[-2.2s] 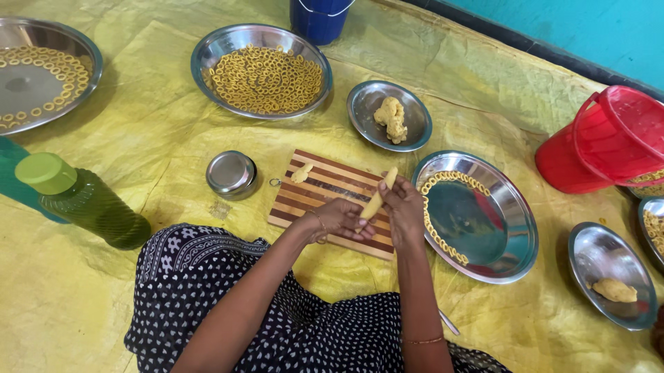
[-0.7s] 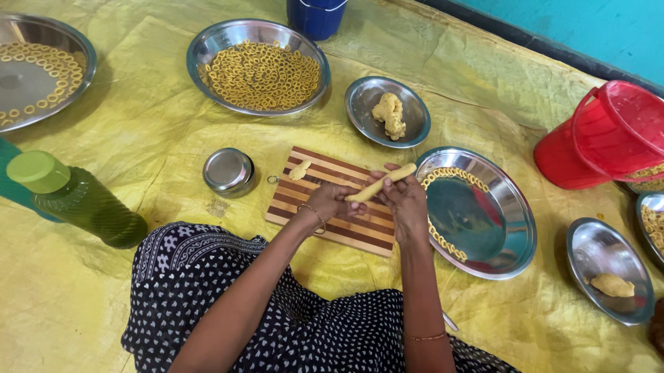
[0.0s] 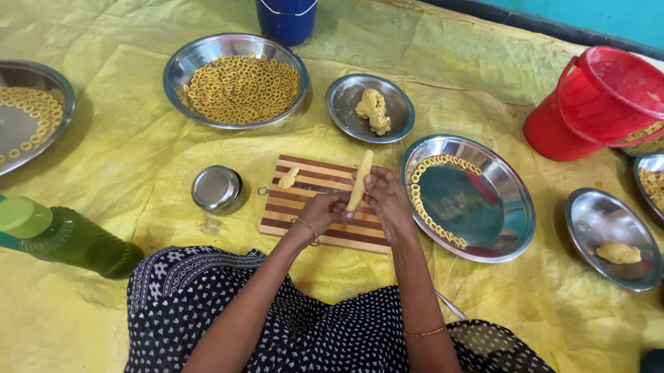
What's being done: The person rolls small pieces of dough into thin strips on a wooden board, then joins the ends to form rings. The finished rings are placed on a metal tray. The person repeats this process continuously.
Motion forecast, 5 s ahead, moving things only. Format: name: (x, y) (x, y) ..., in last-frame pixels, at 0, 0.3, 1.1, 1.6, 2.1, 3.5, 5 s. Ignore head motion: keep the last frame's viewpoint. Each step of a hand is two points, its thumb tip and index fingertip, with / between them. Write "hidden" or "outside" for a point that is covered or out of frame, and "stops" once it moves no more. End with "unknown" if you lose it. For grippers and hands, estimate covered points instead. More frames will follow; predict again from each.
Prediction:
thick yellow dough log: (360, 182) (366, 188) (355, 190) (353, 198) (350, 206) (282, 193) (266, 192)
left hand: (353, 215)/(355, 204) (353, 209)/(358, 208) (353, 200)/(351, 205) (357, 205)/(353, 209) (357, 208)/(353, 212) (284, 206)/(278, 194) (284, 177)/(287, 173)
right hand: (365, 180)/(367, 168) (363, 180)/(363, 172) (357, 189)/(357, 178) (357, 190)/(358, 171) (354, 191)/(355, 179) (373, 210)/(372, 201) (327, 161)/(346, 145)

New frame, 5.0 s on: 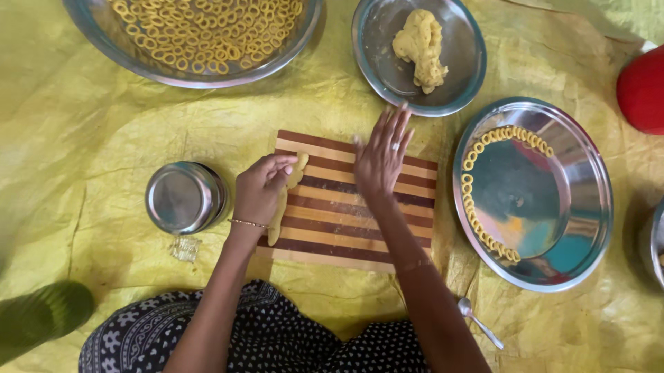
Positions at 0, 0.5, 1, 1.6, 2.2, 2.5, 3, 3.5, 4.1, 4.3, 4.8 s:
thin yellow dough strip: hidden hidden hidden hidden hidden (352, 167) (369, 230) (363, 209) (368, 219) (372, 245) (355, 201)
right hand: (355, 132)/(391, 107) (340, 221)/(367, 186) (336, 170)/(360, 138) (336, 181)/(363, 143) (334, 202)/(356, 167) (336, 99)/(366, 65) (343, 245)/(355, 207) (320, 190)/(338, 152) (325, 211)/(343, 176) (353, 259)/(364, 222) (338, 154)/(355, 118)

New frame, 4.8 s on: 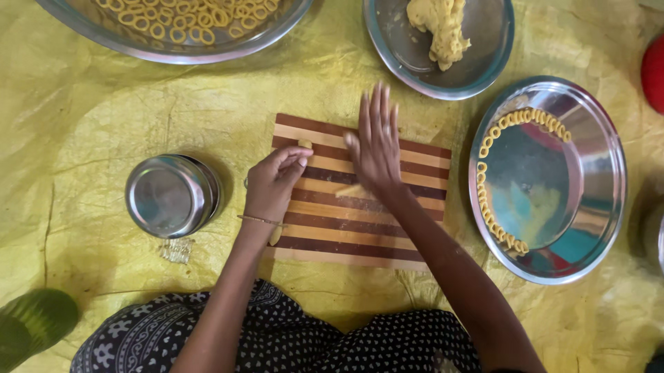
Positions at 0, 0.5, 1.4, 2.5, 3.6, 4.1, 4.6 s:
thin yellow dough strip: (365, 186) (380, 220) (374, 183) (382, 183) (382, 182) (383, 236) (376, 179)
right hand: (348, 136)/(367, 94) (361, 207)/(377, 164) (322, 134)/(344, 88) (326, 130)/(358, 86) (332, 119)/(361, 80) (351, 248)/(377, 204) (368, 123)/(396, 92)

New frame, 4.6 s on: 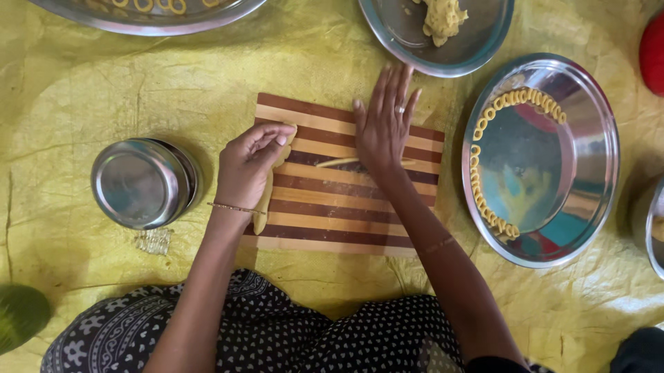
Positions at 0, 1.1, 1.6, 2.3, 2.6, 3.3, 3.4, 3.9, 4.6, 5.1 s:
thin yellow dough strip: (366, 161) (368, 163) (370, 223) (363, 158) (358, 196) (371, 173) (371, 158) (364, 221) (367, 159) (359, 223)
right hand: (358, 101)/(388, 66) (379, 107)/(407, 66) (380, 235)/(391, 192) (361, 98)/(388, 54) (346, 179)/(366, 138) (389, 140)/(415, 100) (393, 114)/(420, 71) (373, 237)/(387, 195) (368, 101)/(401, 61) (327, 235)/(346, 193)

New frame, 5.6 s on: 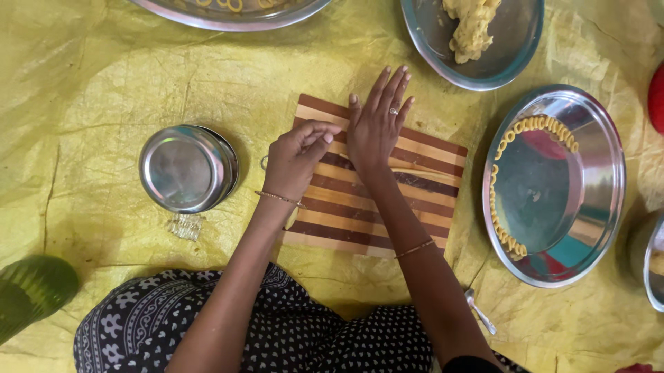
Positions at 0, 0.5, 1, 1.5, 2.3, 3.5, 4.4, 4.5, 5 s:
thin yellow dough strip: (393, 170) (378, 221) (395, 182) (381, 219) (397, 155) (393, 150) (392, 144) (390, 152) (379, 204)
right hand: (354, 96)/(388, 70) (325, 213)/(347, 176) (380, 122)/(410, 94) (350, 202)/(369, 168) (403, 105)/(434, 75) (432, 129)/(455, 96) (434, 119)/(453, 87) (425, 135)/(443, 100) (374, 200)/(393, 166)

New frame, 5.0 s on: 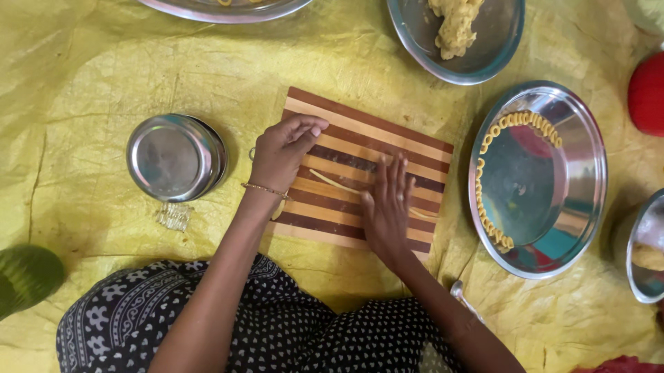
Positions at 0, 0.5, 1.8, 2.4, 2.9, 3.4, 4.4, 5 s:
thin yellow dough strip: (371, 196) (373, 169) (366, 217) (372, 222) (381, 209) (382, 200) (383, 208) (379, 199)
left hand: (320, 130)/(325, 125) (316, 125)/(322, 121) (320, 130)/(327, 123) (345, 149)/(348, 145) (345, 172)/(350, 176) (350, 185)/(350, 181) (352, 179)/(356, 172) (336, 169)/(336, 164)
right hand: (367, 192)/(385, 158) (380, 113)/(413, 88) (315, 172)/(349, 138) (337, 215)/(342, 208) (374, 188)/(376, 181) (385, 183)/(383, 174) (359, 188)/(368, 166) (386, 207)/(391, 197)

